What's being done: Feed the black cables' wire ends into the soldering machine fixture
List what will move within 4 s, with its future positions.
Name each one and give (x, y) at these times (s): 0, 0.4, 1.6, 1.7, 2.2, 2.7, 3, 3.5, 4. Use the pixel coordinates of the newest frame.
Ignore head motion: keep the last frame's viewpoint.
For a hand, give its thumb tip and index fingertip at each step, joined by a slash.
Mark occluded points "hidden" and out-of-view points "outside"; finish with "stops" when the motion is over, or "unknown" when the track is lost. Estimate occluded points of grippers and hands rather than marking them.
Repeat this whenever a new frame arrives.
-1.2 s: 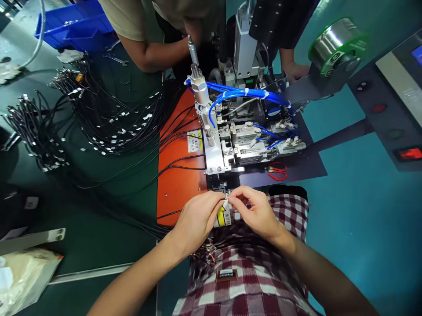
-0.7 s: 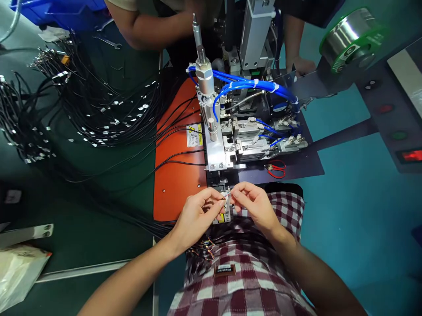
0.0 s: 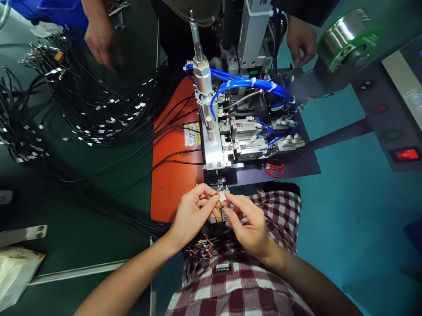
right hand: (228, 210)/(223, 195) (227, 198)/(229, 201) (219, 206)/(224, 210) (220, 205)/(224, 208) (226, 204)/(228, 206) stops

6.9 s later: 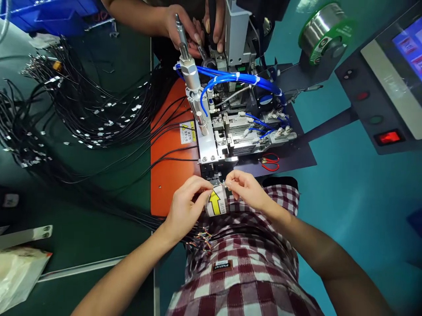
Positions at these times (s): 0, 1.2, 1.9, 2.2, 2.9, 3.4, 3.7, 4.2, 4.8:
black cable with stripped wire ends: (160, 219) (163, 207) (163, 205) (164, 206) (163, 205) (162, 205) (162, 206) stops
left hand: (211, 190)/(214, 189) (207, 180)/(214, 175) (208, 181)/(215, 175) stops
right hand: (225, 181)/(229, 186) (223, 172)/(224, 177) (224, 171)/(224, 176) (225, 171)/(224, 176) (223, 171)/(223, 175) (224, 172)/(224, 176) (224, 172)/(225, 176) (225, 171)/(224, 171) (224, 171)/(224, 177)

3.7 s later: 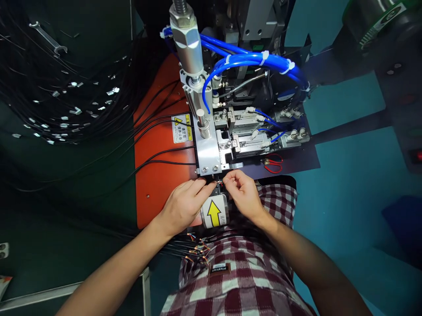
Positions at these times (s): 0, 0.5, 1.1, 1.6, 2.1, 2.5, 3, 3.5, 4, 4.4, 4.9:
black cable with stripped wire ends: (150, 225) (151, 226) (149, 226) (149, 226) (156, 220) (157, 219) (156, 218) (158, 215) (158, 215) (152, 222) (155, 220)
left hand: (205, 192)/(214, 183) (205, 193)/(215, 183) (204, 193)/(215, 183) (205, 193)/(215, 183) (206, 197)/(215, 184) (206, 194)/(216, 184) (206, 194)/(216, 183) (208, 194)/(217, 182) (207, 193)/(217, 181) (201, 204)/(214, 190) (169, 243)/(177, 240)
right hand: (225, 179)/(226, 184) (227, 178)/(226, 178) (225, 177)/(225, 183) (225, 185)/(225, 189) (228, 178)/(228, 183) (223, 176)/(224, 184) (224, 175)/(224, 184) (225, 176)/(224, 183) (231, 176)/(229, 181) (233, 178)/(233, 182) (230, 232)/(228, 232)

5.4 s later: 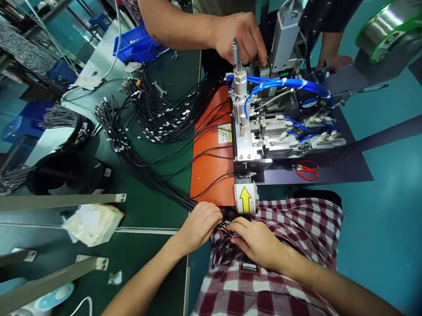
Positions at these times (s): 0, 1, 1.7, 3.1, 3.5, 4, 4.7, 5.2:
black cable with stripped wire ends: (201, 193) (201, 193) (201, 193) (202, 195) (201, 194) (196, 172) (200, 165) (202, 166)
black cable with stripped wire ends: (193, 211) (207, 212) (207, 207) hidden hidden hidden hidden (211, 213)
left hand: (218, 220)/(222, 220) (246, 205)/(249, 204) (251, 196)/(250, 198) (232, 184)/(239, 176) (227, 186)/(232, 172) (216, 167)/(218, 160) (201, 169)/(202, 166) (255, 219)/(261, 214)
right hand: (234, 238)/(228, 232) (254, 202)/(253, 203) (261, 202)/(257, 195) (260, 183)/(255, 175) (282, 203)/(280, 194) (280, 206)/(277, 199) (281, 207)/(277, 202) (263, 215)/(261, 219)

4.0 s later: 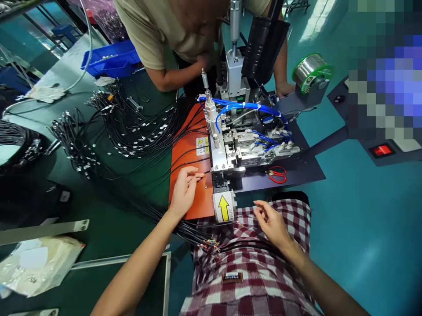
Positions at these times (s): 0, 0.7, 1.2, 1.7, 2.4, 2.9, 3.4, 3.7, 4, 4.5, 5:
black cable with stripped wire ends: (173, 185) (178, 178) stops
black cable with stripped wire ends: hidden hidden (188, 226) (185, 220) (186, 221) (184, 220) stops
left hand: (194, 178)/(195, 172) (179, 182)/(180, 178) (232, 225)/(237, 219) (228, 203)/(229, 199) (228, 211)/(231, 204) (223, 201)/(224, 196) (222, 198)/(221, 201) stops
right hand: (257, 210)/(254, 204) (257, 211)/(254, 206) (239, 220)/(237, 224) (233, 202)/(235, 205) (235, 206)/(238, 211) (228, 204)/(227, 208) (229, 206)/(229, 210) (227, 205)/(227, 210) (227, 205)/(226, 209) (227, 201)/(227, 202) (226, 199)/(228, 204)

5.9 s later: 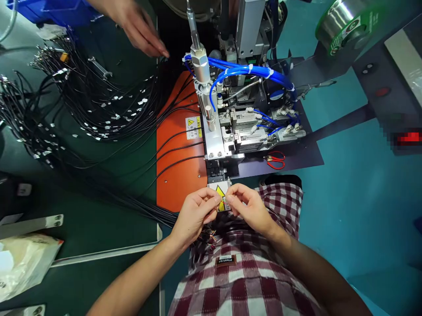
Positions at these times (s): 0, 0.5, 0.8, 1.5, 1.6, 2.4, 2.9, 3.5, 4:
left hand: (222, 195)/(220, 203) (223, 200)/(219, 207) (223, 202)/(219, 207) (223, 203)/(219, 208) (223, 203)/(220, 208) (222, 199)/(220, 203) (223, 198)/(221, 203) (224, 198)/(221, 203) (229, 202)/(228, 204)
right hand: (226, 196)/(227, 200) (225, 204)/(226, 207) (225, 205)/(226, 208) (224, 208)/(226, 209) (223, 208)/(226, 209) (226, 202)/(227, 203) (227, 200)/(229, 206) (227, 198)/(227, 203) (230, 194)/(233, 200)

